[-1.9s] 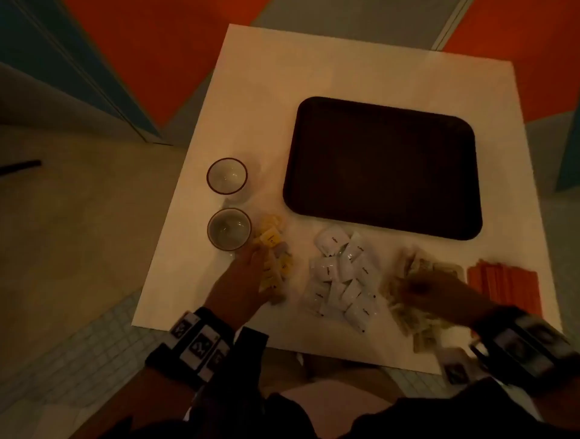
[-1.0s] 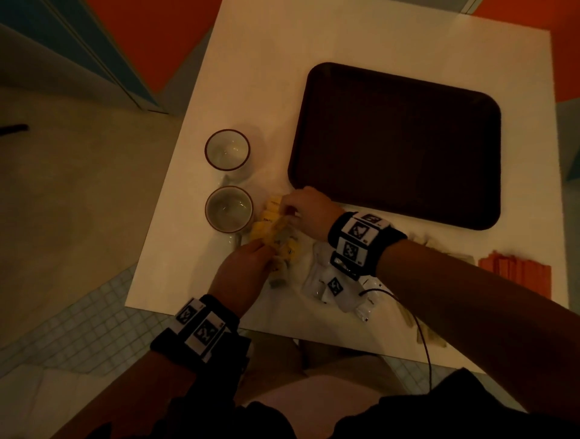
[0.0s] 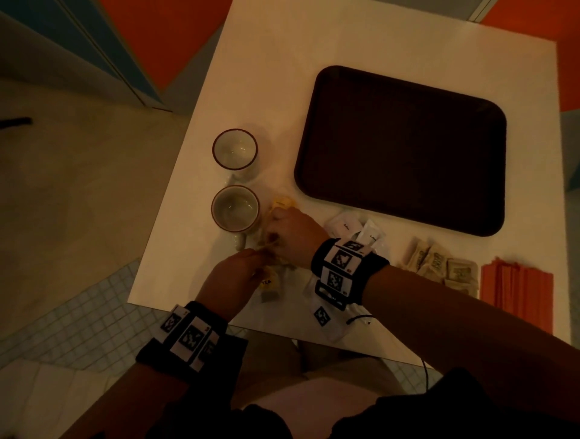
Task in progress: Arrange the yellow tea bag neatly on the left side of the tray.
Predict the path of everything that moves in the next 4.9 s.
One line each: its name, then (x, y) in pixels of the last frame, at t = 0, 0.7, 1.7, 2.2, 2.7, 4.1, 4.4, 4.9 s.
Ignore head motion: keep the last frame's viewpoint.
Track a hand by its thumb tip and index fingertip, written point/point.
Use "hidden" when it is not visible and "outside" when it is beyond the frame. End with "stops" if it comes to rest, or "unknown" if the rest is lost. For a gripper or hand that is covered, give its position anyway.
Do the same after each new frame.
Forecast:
bunch of yellow tea bags: (269, 283) (288, 187) (345, 49) (349, 46) stops
bunch of yellow tea bags: (291, 228) (319, 209) (335, 92) (335, 106) (333, 107) (328, 109) stops
left hand: (263, 273)/(273, 264) (267, 187)/(274, 174) (336, 65)/(336, 67) (319, 98)/(320, 99) (319, 100)/(317, 103) (321, 89)/(320, 96) stops
right hand: (265, 247)/(264, 238) (320, 197)/(320, 188) (334, 83)/(335, 78) (346, 98)/(354, 84) (339, 117)/(347, 103) (346, 101)/(343, 100) (336, 108)/(333, 105) (329, 112)/(332, 109)

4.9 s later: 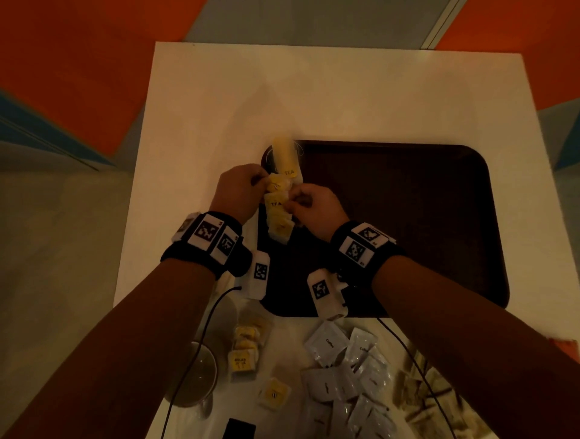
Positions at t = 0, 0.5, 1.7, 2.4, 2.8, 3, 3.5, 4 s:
left hand: (266, 177)/(269, 182) (259, 185)/(261, 180) (257, 206)/(266, 196) (261, 204)/(263, 208) (261, 183)/(263, 182) (269, 173)/(269, 177) (273, 175)/(274, 175) (265, 175)/(267, 178)
right hand: (284, 203)/(286, 203) (297, 190)/(303, 188) (320, 189)/(308, 178) (285, 218)/(284, 212) (294, 195)/(290, 192) (289, 196)/(285, 189) (293, 199)/(289, 198) (302, 187)/(299, 172)

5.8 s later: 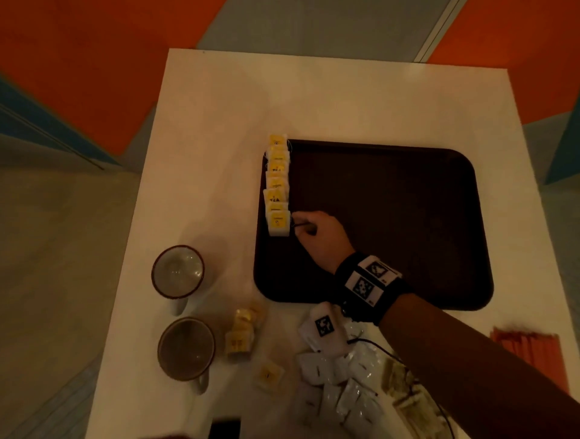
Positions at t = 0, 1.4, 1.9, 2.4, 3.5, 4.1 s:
small stack of yellow tea bags: (238, 341) (238, 341) (238, 341) (247, 361) (230, 437) (234, 437)
small bunch of yellow tea bags: (246, 318) (246, 318) (241, 325) (240, 332) (242, 344) (245, 348)
single yellow tea bag: (269, 375) (269, 375) (269, 375) (269, 375) (239, 429) (243, 428)

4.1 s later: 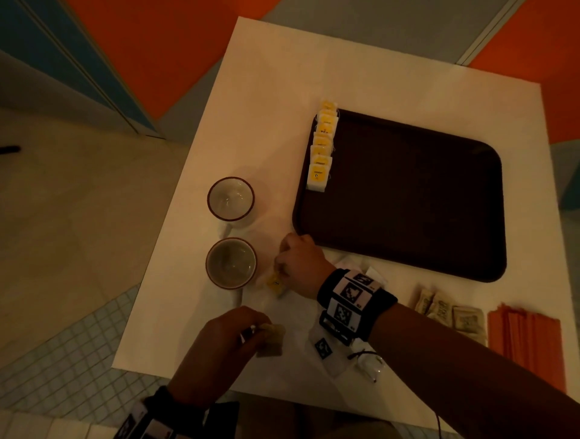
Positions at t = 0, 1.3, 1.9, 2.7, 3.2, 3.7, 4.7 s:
small stack of yellow tea bags: (269, 339) (313, 193) (316, 188) (318, 191) (317, 186) stops
small bunch of yellow tea bags: (275, 281) (316, 208) (318, 208) (317, 215) (314, 207) (313, 208) (314, 214)
left hand: (271, 334)/(274, 334) (304, 204)/(315, 188) (307, 196)/(315, 175) (304, 210)/(307, 201) (299, 208)/(301, 200) (300, 209)/(305, 199) (307, 190)/(303, 185)
right hand: (280, 273)/(276, 272) (323, 205)/(314, 192) (317, 220)/(327, 200) (331, 219)/(327, 208) (323, 229)/(316, 221) (338, 218)/(326, 195) (330, 208)/(326, 195)

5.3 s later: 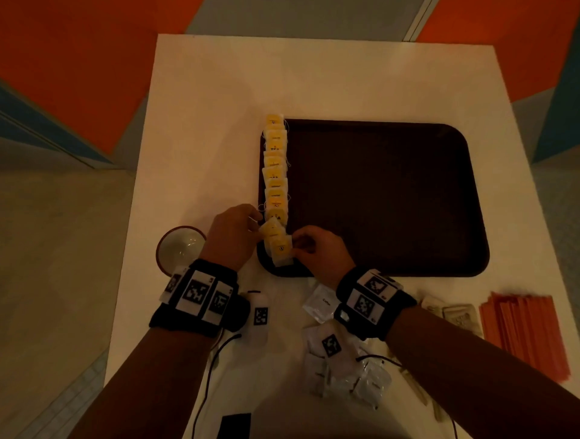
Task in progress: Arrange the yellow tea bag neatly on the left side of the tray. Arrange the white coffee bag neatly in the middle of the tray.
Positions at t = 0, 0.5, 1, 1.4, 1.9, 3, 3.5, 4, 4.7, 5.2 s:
white coffee bag: hidden hidden hidden hidden hidden hidden (326, 300) (322, 298) (290, 306) (284, 323)
left hand: (266, 228)/(260, 219) (263, 219)/(265, 214) (264, 232)/(264, 220) (264, 234)/(261, 217) (262, 227)/(263, 205) (267, 226)/(270, 211) (326, 317)/(318, 287) (308, 293)/(306, 292) (295, 293)/(310, 275) (267, 281)/(301, 281)
right hand: (292, 249)/(291, 238) (294, 243)/(289, 238) (292, 253)/(291, 244) (293, 247)/(294, 236) (295, 241)/(292, 215) (307, 245)/(301, 222) (360, 340)/(355, 280) (349, 319)/(342, 283) (366, 346)/(347, 285) (360, 332)/(351, 305)

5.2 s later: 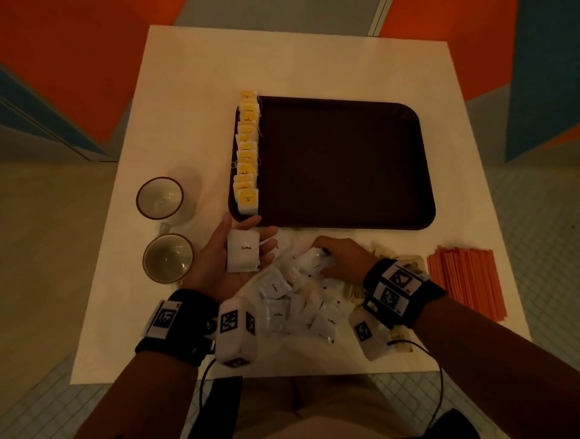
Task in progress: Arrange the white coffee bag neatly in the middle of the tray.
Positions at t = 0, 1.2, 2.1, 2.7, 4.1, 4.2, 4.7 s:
white coffee bag: (243, 251) (281, 253) (271, 225) (278, 229) (279, 250) (282, 253) (276, 255)
bunch of white coffee bags: (310, 262) (317, 247) (307, 212) (304, 213) (297, 232) (297, 239) (281, 239)
left hand: (228, 212)/(260, 217) (289, 220)/(303, 215) (298, 215)/(294, 202) (293, 200)/(294, 198) (271, 189)/(318, 201) (280, 194)/(327, 206) (281, 201)/(315, 218)
right hand: (317, 273)/(311, 252) (299, 249)/(292, 222) (320, 198)/(318, 193) (314, 208)/(311, 205) (291, 217)/(278, 190) (277, 227)/(265, 191) (283, 218)/(274, 179)

